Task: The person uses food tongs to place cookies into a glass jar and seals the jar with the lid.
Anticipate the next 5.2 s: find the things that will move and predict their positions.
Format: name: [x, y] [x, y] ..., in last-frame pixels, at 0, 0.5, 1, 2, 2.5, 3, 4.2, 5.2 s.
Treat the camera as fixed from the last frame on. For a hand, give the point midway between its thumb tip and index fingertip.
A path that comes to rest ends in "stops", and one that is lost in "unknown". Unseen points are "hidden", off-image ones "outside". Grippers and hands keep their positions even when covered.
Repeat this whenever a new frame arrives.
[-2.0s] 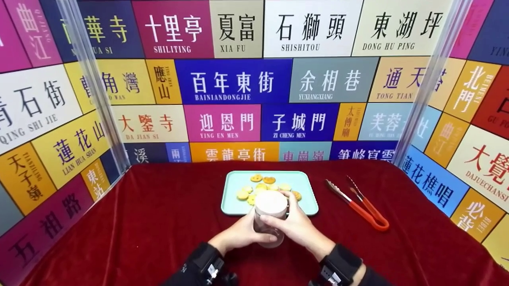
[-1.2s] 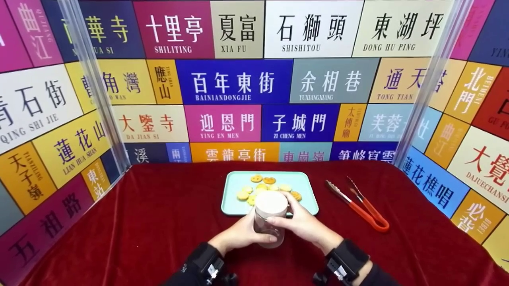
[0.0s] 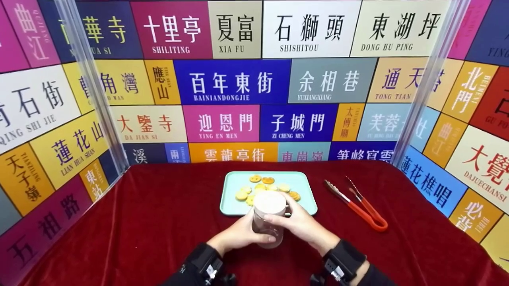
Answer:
white jar lid: [270, 203] [269, 203] [270, 202] [269, 202] [270, 202] [271, 199] [299, 199] [299, 230]
right hand: [273, 200] [274, 199] [273, 199] [274, 199] [273, 200] [275, 195] [300, 191] [302, 229]

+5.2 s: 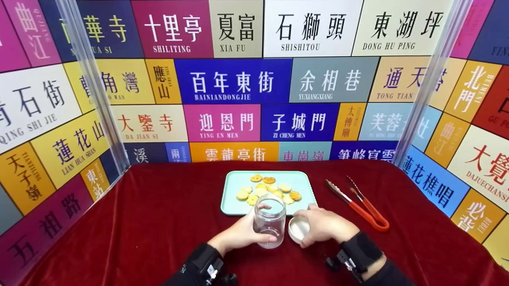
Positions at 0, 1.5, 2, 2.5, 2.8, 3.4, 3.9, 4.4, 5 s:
red-handled metal tongs: [360, 206] [359, 203] [359, 205] [359, 204] [360, 194] [346, 191] [326, 195] [319, 203] [321, 204]
right hand: [304, 229] [362, 196] [368, 209] [364, 205] [363, 195] [347, 192] [329, 196] [323, 205] [323, 206]

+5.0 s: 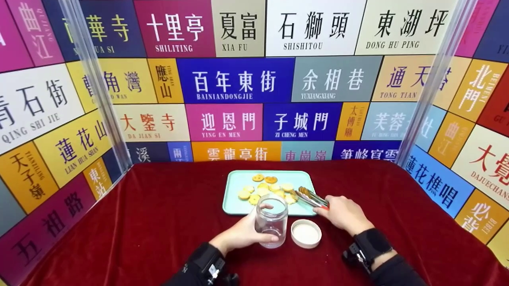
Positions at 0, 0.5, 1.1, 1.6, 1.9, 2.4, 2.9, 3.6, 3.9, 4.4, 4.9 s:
red-handled metal tongs: [323, 204] [325, 203] [326, 200] [330, 191] [332, 183] [324, 175] [307, 191] [304, 200] [304, 200] [303, 199] [306, 193]
orange-brown round cookie: [301, 192] [301, 191] [302, 191] [304, 180] [304, 172] [291, 163] [272, 186] [271, 202] [271, 202] [270, 208] [274, 230]
right hand: [325, 206] [327, 204] [329, 201] [331, 193] [335, 186] [326, 179] [313, 194] [312, 203] [313, 204] [313, 203] [312, 195]

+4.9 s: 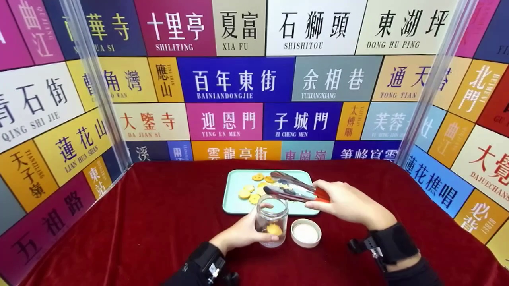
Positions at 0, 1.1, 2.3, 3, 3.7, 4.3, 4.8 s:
red-handled metal tongs: [306, 192] [324, 196] [326, 203] [325, 203] [325, 204] [326, 203] [324, 198]
pale round cookie: [292, 197] [292, 197] [304, 193] [304, 196] [303, 195] [303, 194] [300, 187]
right hand: [312, 194] [329, 198] [330, 206] [330, 207] [331, 207] [330, 206] [329, 201]

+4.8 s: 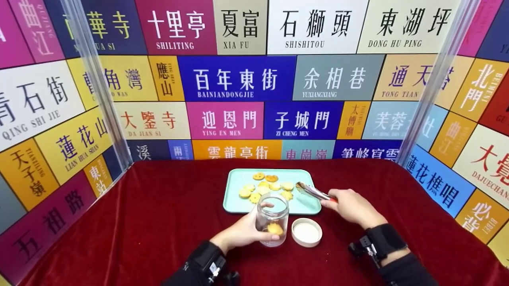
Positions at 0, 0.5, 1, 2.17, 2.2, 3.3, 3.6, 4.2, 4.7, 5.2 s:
red-handled metal tongs: [325, 197] [324, 189] [315, 188] [304, 202] [304, 202] [305, 201] [304, 201] [307, 184] [318, 179] [316, 196]
pale round cookie: [301, 187] [298, 178] [286, 176] [270, 198] [270, 198] [274, 227] stops
right hand: [330, 201] [330, 194] [321, 193] [311, 206] [311, 206] [311, 206] [311, 206] [311, 187] [321, 185] [321, 199]

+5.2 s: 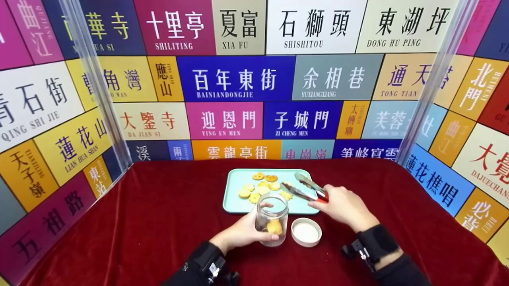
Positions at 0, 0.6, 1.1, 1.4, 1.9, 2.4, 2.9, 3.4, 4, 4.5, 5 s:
red-handled metal tongs: [316, 195] [315, 204] [320, 204] [328, 205] [319, 204] [321, 205] [322, 204] [323, 200] [322, 190] [314, 186] [305, 195]
yellow flower-shaped cookie: [286, 195] [286, 195] [289, 196] [293, 198] [297, 196] [298, 193] [299, 192] [300, 188] [295, 176] [284, 169] [272, 182]
right hand: [321, 198] [318, 207] [327, 209] [333, 209] [325, 208] [326, 208] [327, 207] [328, 203] [327, 194] [321, 191] [315, 200]

